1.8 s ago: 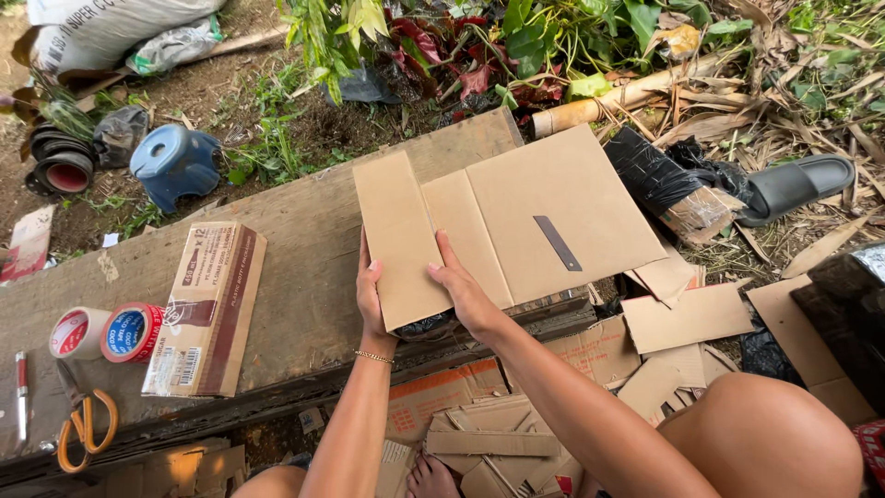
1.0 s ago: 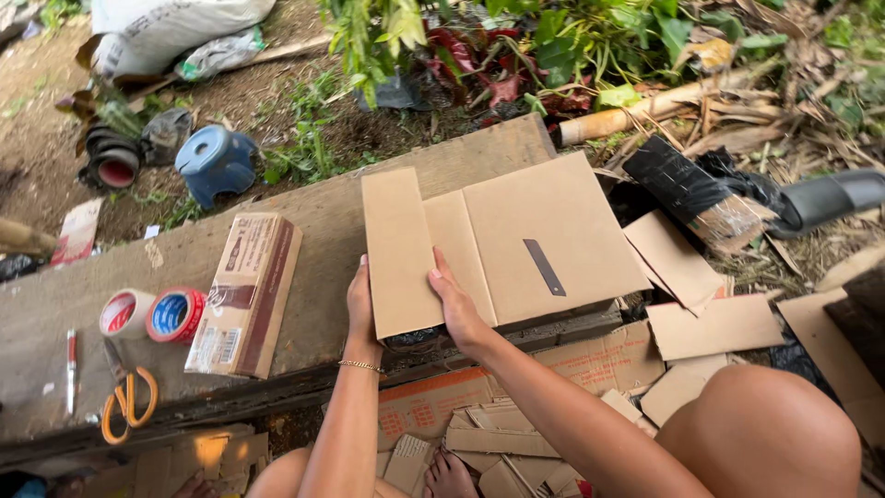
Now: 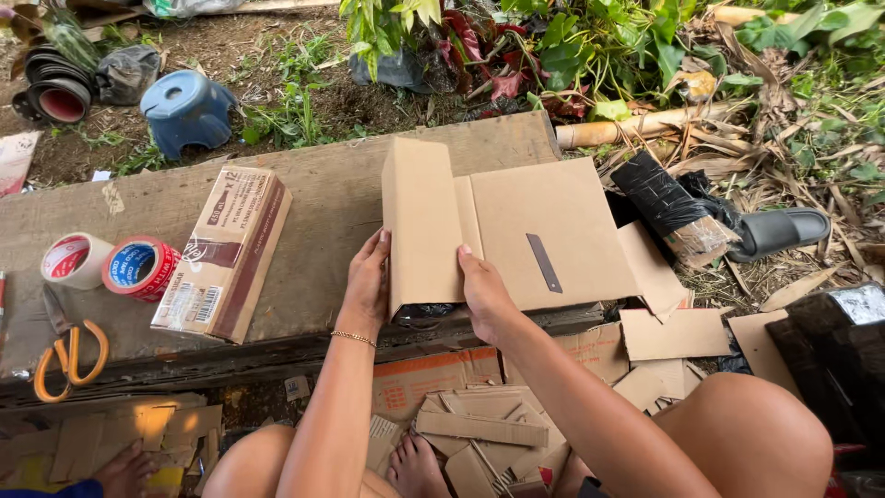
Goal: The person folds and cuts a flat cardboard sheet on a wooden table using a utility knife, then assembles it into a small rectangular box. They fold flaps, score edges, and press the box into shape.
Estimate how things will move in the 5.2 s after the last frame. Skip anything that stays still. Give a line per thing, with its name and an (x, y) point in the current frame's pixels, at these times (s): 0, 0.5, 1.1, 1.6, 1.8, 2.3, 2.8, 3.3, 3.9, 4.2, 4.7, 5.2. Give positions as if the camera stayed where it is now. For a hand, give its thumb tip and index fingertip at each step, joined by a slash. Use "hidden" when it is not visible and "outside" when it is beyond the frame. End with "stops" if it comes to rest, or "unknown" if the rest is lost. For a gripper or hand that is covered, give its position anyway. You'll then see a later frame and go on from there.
folded brown cardboard sheet: (477, 232) (468, 229) (467, 230) (470, 221) (471, 220) (469, 217) (463, 208) (475, 219) (478, 213) (481, 209) (482, 206) (463, 212)
left hand: (385, 233)/(396, 225) (392, 236)/(403, 230) (389, 234)/(411, 233) (388, 230)/(417, 231) (390, 233)/(411, 225) (395, 234)/(410, 229) (403, 231)/(417, 227) (425, 231)/(421, 216) (427, 234)/(426, 217) (421, 229)/(419, 209) (426, 227)/(420, 195) (397, 226)/(404, 201)
right hand: (464, 251)/(438, 263) (474, 246)/(446, 258) (477, 246)/(451, 256) (478, 245)/(452, 257) (479, 245)/(457, 254) (476, 224)/(456, 245) (475, 210)/(478, 215) (502, 222)/(503, 197) (477, 248)/(482, 193) (490, 238)/(476, 194) (496, 238)/(477, 199) (498, 213)/(465, 199)

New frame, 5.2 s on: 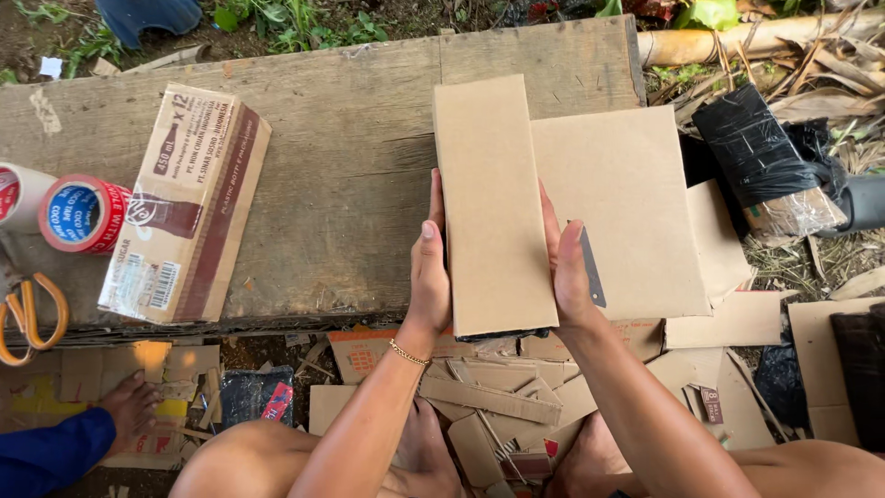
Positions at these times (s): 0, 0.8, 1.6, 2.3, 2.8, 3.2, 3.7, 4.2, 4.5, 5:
folded brown cardboard sheet: (523, 205) (530, 232) (539, 204) (541, 194) (529, 199) (539, 186) (545, 192) (547, 193) (553, 191) (557, 199)
left hand: (429, 220)/(438, 173) (441, 231)/(424, 187) (479, 199)/(455, 152) (481, 193)/(481, 147) (421, 203)/(432, 176) (492, 268)/(455, 190) (495, 263)/(461, 182) (492, 263)/(464, 175) (501, 259)/(466, 174) (493, 260)/(469, 181)
right hand: (582, 225)/(524, 177) (534, 239)/(529, 185) (555, 194)/(542, 157) (537, 192)/(531, 126) (533, 194)/(532, 130) (564, 170)/(545, 159) (572, 186)/(544, 152) (577, 199)/(557, 168) (582, 201)/(557, 171) (552, 270)/(576, 176)

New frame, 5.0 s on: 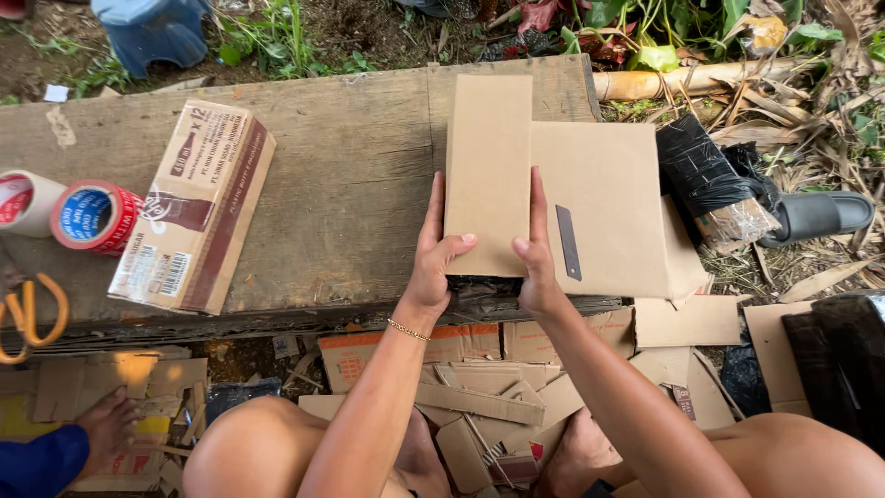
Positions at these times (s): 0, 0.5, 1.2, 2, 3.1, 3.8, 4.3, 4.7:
folded brown cardboard sheet: (519, 187) (513, 183) (505, 184) (496, 182) (507, 188) (504, 191) (505, 191) (491, 186)
left hand: (466, 242)/(444, 178) (439, 189)/(432, 150) (435, 170)/(443, 151) (433, 167)/(418, 133) (454, 166)/(421, 119) (431, 170)/(416, 154) (468, 254)/(419, 195) (445, 246)/(411, 193)
right hand: (516, 244)/(534, 168) (515, 220)/(495, 177) (501, 201)/(494, 171) (511, 199)/(497, 187) (499, 251)/(512, 192) (506, 252)/(500, 196) (502, 254)/(494, 196) (525, 199)/(483, 192)

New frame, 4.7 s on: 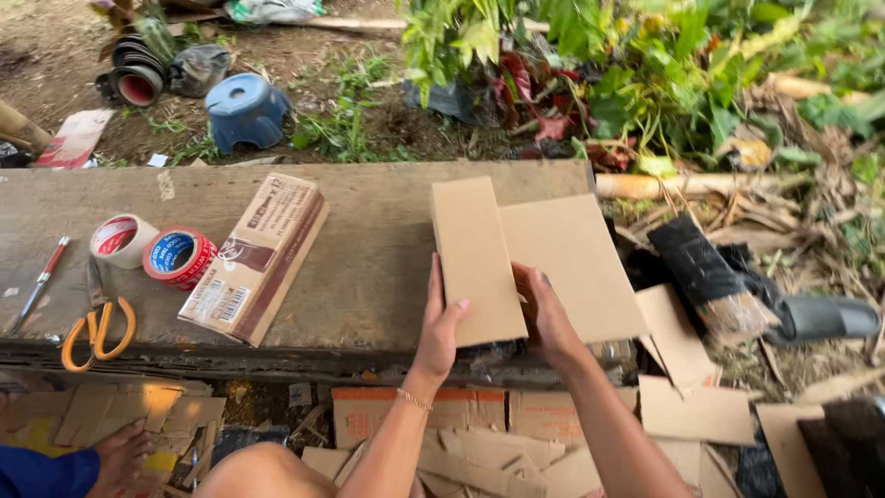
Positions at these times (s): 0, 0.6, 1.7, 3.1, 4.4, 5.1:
folded brown cardboard sheet: (505, 256) (504, 260) (509, 264) (516, 255) (516, 250) (535, 231)
left hand: (461, 300)/(438, 255) (429, 270)/(434, 236) (430, 280)/(444, 282) (472, 251)/(455, 233) (469, 245)/(456, 214) (545, 283)/(465, 209)
right hand: (532, 270)/(498, 262) (511, 271)/(502, 241) (539, 265)/(511, 243) (514, 258)/(516, 233) (514, 251)/(509, 203) (535, 242)/(516, 231)

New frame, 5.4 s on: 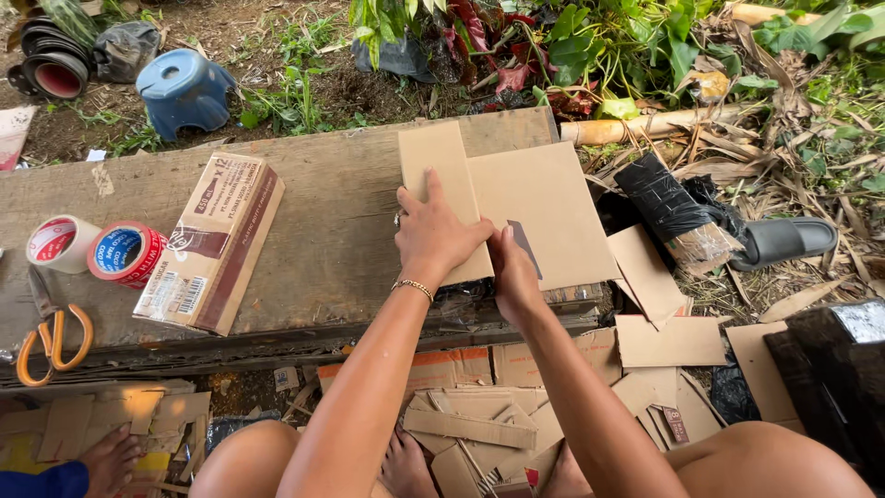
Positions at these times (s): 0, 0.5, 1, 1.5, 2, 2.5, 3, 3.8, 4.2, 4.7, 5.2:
folded brown cardboard sheet: (498, 201) (508, 202) (500, 210) (501, 208) (480, 199) (469, 202) stops
dark utility knife blade: (527, 249) (527, 249) (522, 246) (512, 250) (492, 177) (470, 165) stops
left hand: (490, 228)/(421, 166) (496, 223)/(406, 181) (483, 224)/(394, 180) stops
right hand: (509, 225)/(479, 218) (505, 241)/(484, 230) (532, 255)/(541, 248) (523, 269)/(536, 264) (495, 194)/(506, 169) (472, 173)/(473, 162) (472, 165)/(470, 161) stops

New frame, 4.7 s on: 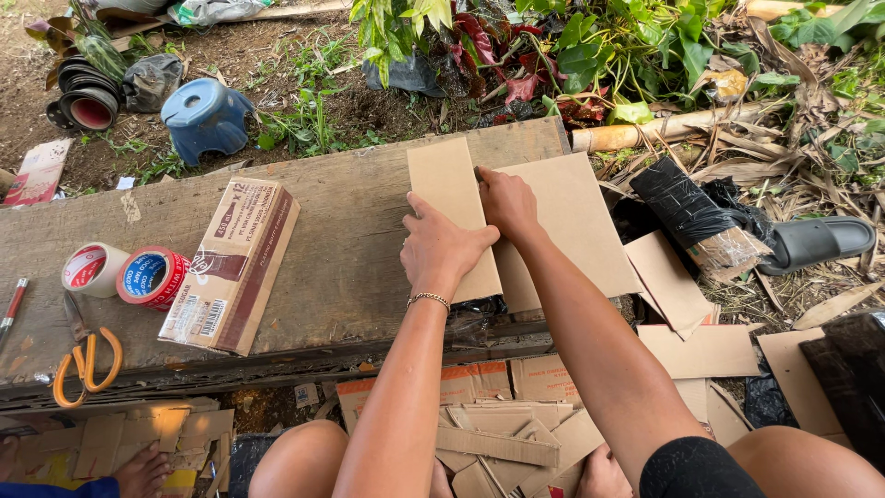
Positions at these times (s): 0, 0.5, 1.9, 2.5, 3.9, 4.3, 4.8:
folded brown cardboard sheet: (477, 214) (477, 214) (509, 222) (508, 225) (503, 232) (513, 209) (513, 224)
dark utility knife blade: (478, 176) (478, 176) (497, 266) (528, 333) (483, 183) (492, 226) (508, 298)
right hand: (485, 183)/(480, 170) (483, 180)/(477, 171) (509, 277)/(496, 259) (535, 350)/(523, 332) (492, 189)/(482, 185) (502, 237)/(490, 221) (526, 318)/(511, 295)

